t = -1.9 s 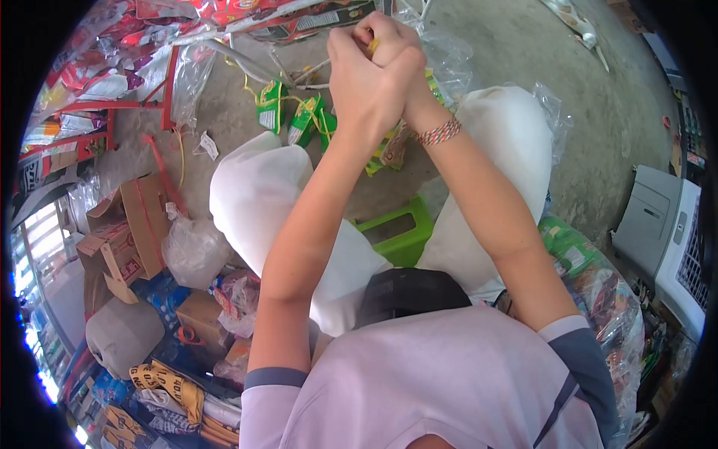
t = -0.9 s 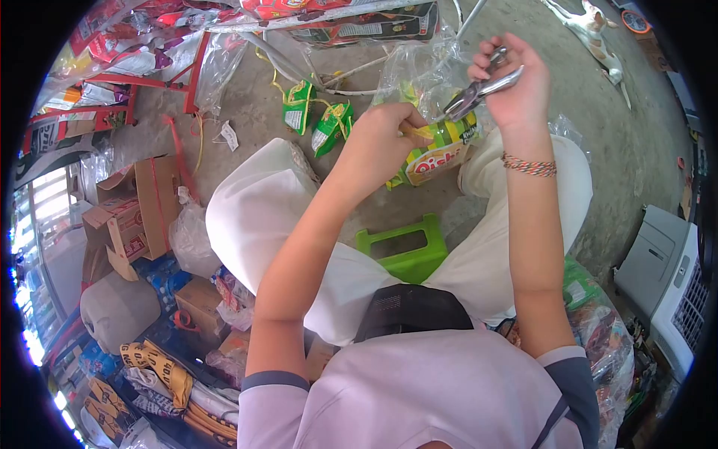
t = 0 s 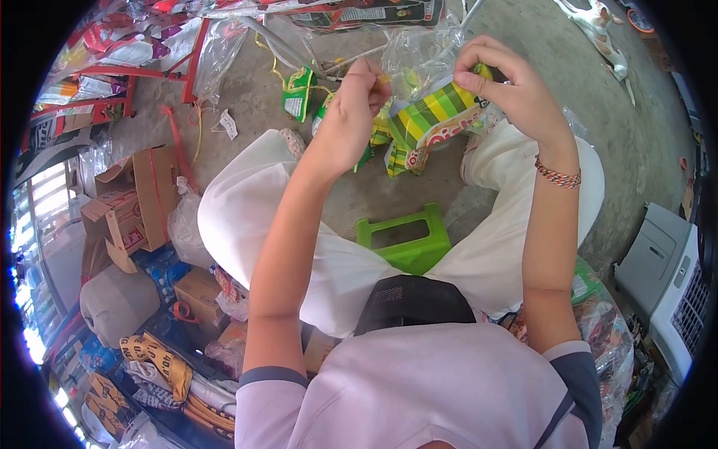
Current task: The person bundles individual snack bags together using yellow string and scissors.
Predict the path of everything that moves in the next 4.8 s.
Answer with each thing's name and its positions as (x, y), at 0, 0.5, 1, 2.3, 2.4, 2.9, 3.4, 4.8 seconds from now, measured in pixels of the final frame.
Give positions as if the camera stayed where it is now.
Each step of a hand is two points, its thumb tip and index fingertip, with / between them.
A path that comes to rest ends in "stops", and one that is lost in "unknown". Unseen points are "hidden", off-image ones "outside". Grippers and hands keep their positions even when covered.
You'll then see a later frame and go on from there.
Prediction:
yellow-green striped Oishi snack bag: (440, 113) (435, 125) (436, 135) (438, 142) (437, 142) (440, 140) (435, 130) (462, 125)
yellow string: (384, 80) (424, 93) (432, 113) (438, 114) (439, 112) (440, 105) (437, 100) (433, 185)
left hand: (372, 75)/(384, 88) (418, 93)/(416, 88) (430, 114)/(430, 106) (431, 118)/(438, 108) (432, 117)/(439, 102) (434, 114)/(431, 97) (427, 109)/(426, 85) (470, 244)/(489, 239)
right hand: (459, 79)/(465, 76) (457, 91)/(465, 88) (457, 94)/(462, 91) (455, 99)/(459, 97) (455, 99)/(459, 97) (453, 99)/(462, 96) (446, 82)/(454, 83) (412, 139)/(414, 135)

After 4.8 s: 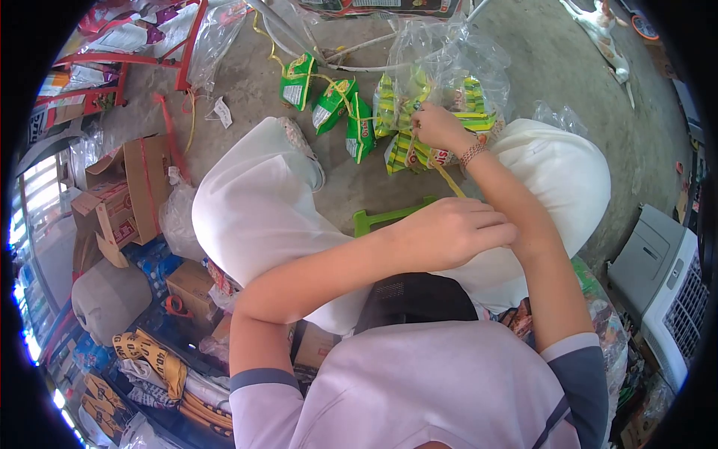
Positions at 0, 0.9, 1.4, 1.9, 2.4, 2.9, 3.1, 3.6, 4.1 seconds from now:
metal hole punch pliers: hidden hidden hidden hidden hidden hidden hidden (550, 127) (623, 123)
yellow-green striped Oishi snack bag: (469, 119) (455, 135) stops
yellow-green striped Oishi snack bag: (422, 88) (422, 88) (476, 96) (477, 107) (471, 103) (472, 113) (469, 112) (496, 69) (586, 51)
clear plastic bag: (447, 70) (444, 62) (470, 67) (485, 82) (485, 76) (481, 90) (475, 95) (480, 73) (521, 72)
yellow string: (449, 182) (417, 120) (437, 109) (435, 132) (433, 133) (433, 128) (426, 104) (392, 96) (389, 150)
left hand: (485, 243)/(505, 239) (447, 155)/(421, 140) (467, 138)/(464, 136) (451, 166)/(450, 151) (453, 164)/(453, 149) (446, 149)/(444, 135) (443, 135)/(434, 118) (430, 115)/(427, 95) (412, 98)/(401, 103)
right hand: (417, 131)/(419, 127) (471, 99)/(471, 94) (501, 103)/(489, 91) (500, 104)/(487, 96) (498, 85)/(506, 84) (485, 98)/(486, 89) (482, 86)/(483, 80) (529, 70)/(521, 72) (635, 76)/(626, 69)

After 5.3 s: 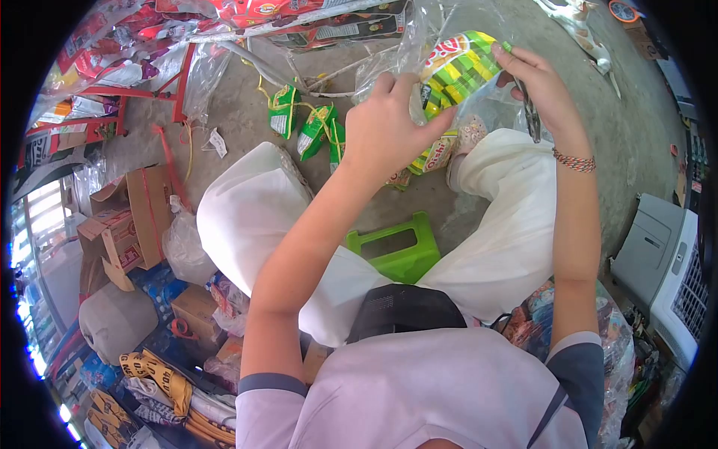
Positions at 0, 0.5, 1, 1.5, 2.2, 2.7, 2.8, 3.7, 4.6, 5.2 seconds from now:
metal hole punch pliers: (530, 110) (489, 78) (574, 117) (626, 155) (572, 94) (492, 38) (489, 41) (506, 69) (447, 86) (450, 88)
yellow-green striped Oishi snack bag: (458, 72) (437, 66) (438, 80) (404, 85) (357, 104) (433, 70) (443, 72) (417, 145) (420, 147) (425, 150)
clear plastic bag: (438, 62) (471, 84) (528, 105) (473, 103) stops
yellow string: hidden (379, 140) (376, 154) (362, 149) (367, 138) (370, 130) (370, 131) hidden hidden hidden
left hand: (443, 110)/(417, 88) (406, 80)/(408, 82) (375, 94)/(392, 97) (368, 96)/(380, 101) (410, 127)/(397, 126) (350, 98)/(325, 81) (347, 96)/(325, 80) (404, 114)/(398, 113) (414, 121)/(408, 114) (419, 123)/(412, 119)
right hand: (496, 46)/(488, 62) (473, 105)/(474, 63) (550, 99)/(553, 98) (611, 128)/(612, 125) (402, 94)/(415, 97) (480, 51)/(480, 44) (479, 56)/(475, 51) (501, 31)/(489, 25) (475, 48)/(454, 28) (472, 45)/(460, 33)

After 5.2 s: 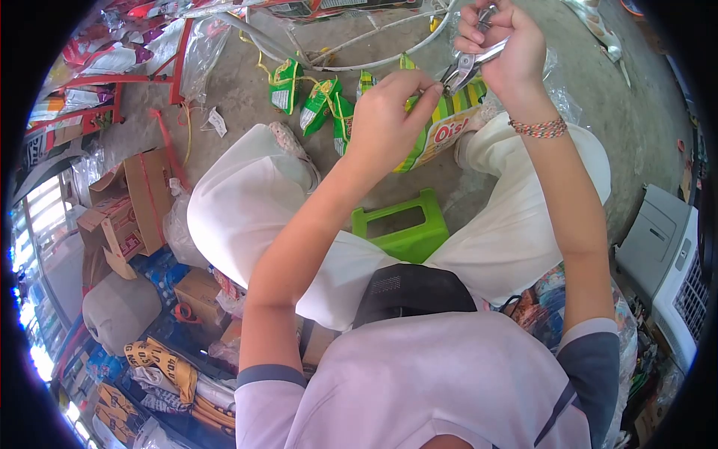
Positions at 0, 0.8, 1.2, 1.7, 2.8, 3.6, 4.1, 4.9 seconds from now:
metal hole punch pliers: (469, 58) (462, 53) (467, 56) (466, 63) (401, 50) (455, 52) (507, 25) hidden
yellow-green striped Oishi snack bag: (442, 123) (437, 122) (442, 121) (445, 124) (428, 135) (439, 128) (423, 126) (434, 97)
left hand: (436, 93)/(427, 89) (429, 88)/(419, 88) (433, 91)/(423, 88) (442, 98)/(432, 97) (453, 64)/(393, 46) (438, 108)/(418, 94) (412, 107)/(407, 95) (368, 78)/(376, 76)
right hand: (493, 15)/(479, 3) outside/(464, 6) outside/(468, 6) outside/(476, 11) (376, 57)/(381, 46) (464, 1)/outside (496, 32)/(500, 25) (445, 53)/(454, 51)

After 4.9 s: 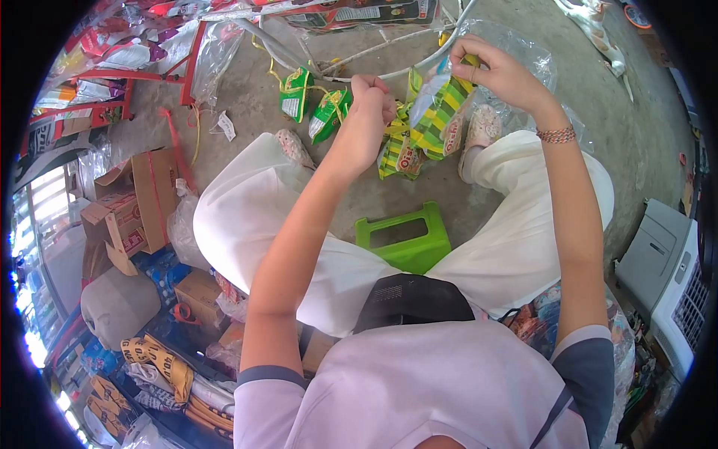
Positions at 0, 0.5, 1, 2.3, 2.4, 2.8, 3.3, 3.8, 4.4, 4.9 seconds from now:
yellow-green striped Oishi snack bag: (441, 112) (468, 122) (477, 122) (470, 127) (469, 127) (467, 125) (467, 124) (467, 127) (503, 148) (479, 161)
yellow string: (387, 118) (405, 109) (428, 110) (437, 111) (437, 112) (438, 111) (436, 114) (440, 116) (424, 115) (423, 100)
left hand: (379, 92)/(386, 89) (410, 92)/(405, 89) (410, 111)/(418, 99) (440, 126)/(437, 102) (441, 124)/(438, 102) (433, 116)/(429, 95) (433, 116)/(428, 91) (432, 118)/(424, 98) (417, 106)/(410, 93) (417, 106)/(411, 96)
right hand: (453, 70)/(461, 68) (452, 76)/(463, 76) (461, 79)/(472, 80) (452, 76)/(462, 80) (451, 75)/(460, 80) (451, 74)/(458, 79) (450, 73)/(455, 79) (449, 76)/(456, 81) (438, 88)/(441, 88) (427, 90)/(440, 101)

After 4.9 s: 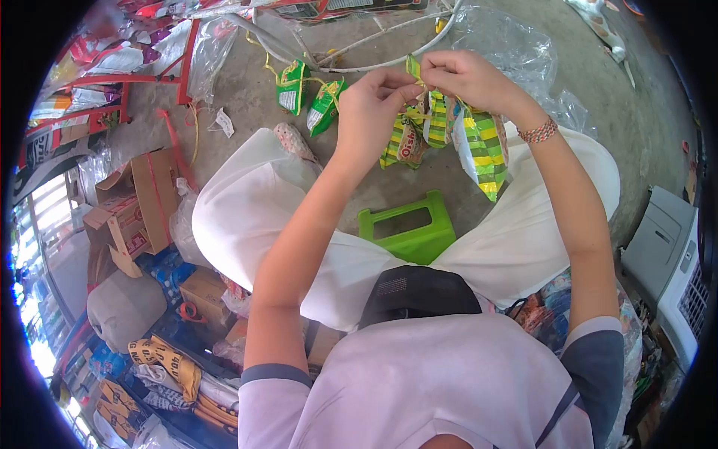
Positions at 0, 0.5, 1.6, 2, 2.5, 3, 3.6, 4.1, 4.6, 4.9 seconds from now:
yellow-green striped Oishi snack bag: (481, 146) (488, 144) (468, 145) (462, 137) (459, 118) (462, 115) (481, 105) (444, 139) (455, 126) (449, 119)
yellow string: (421, 85) (419, 82) (416, 76) (427, 86) (443, 111) (442, 112) (386, 92) (403, 103) (409, 146) (404, 150)
left hand: (415, 92)/(408, 82) (413, 85)/(413, 80) (410, 84)/(404, 75) (421, 92)/(419, 83) (446, 120)/(447, 111) (445, 119)/(448, 111) (397, 93)/(397, 88) (398, 104)/(396, 97) (421, 162)/(424, 156) (413, 149)/(419, 145)
right hand: (424, 75)/(438, 86) (419, 70)/(437, 84) (420, 72)/(421, 76) (426, 46)/(433, 67) (438, 25)/(436, 47) (449, 36)/(436, 36) (526, 32)/(519, 15) (476, 92)/(484, 92) (481, 73)/(492, 85) (483, 70)/(491, 87)

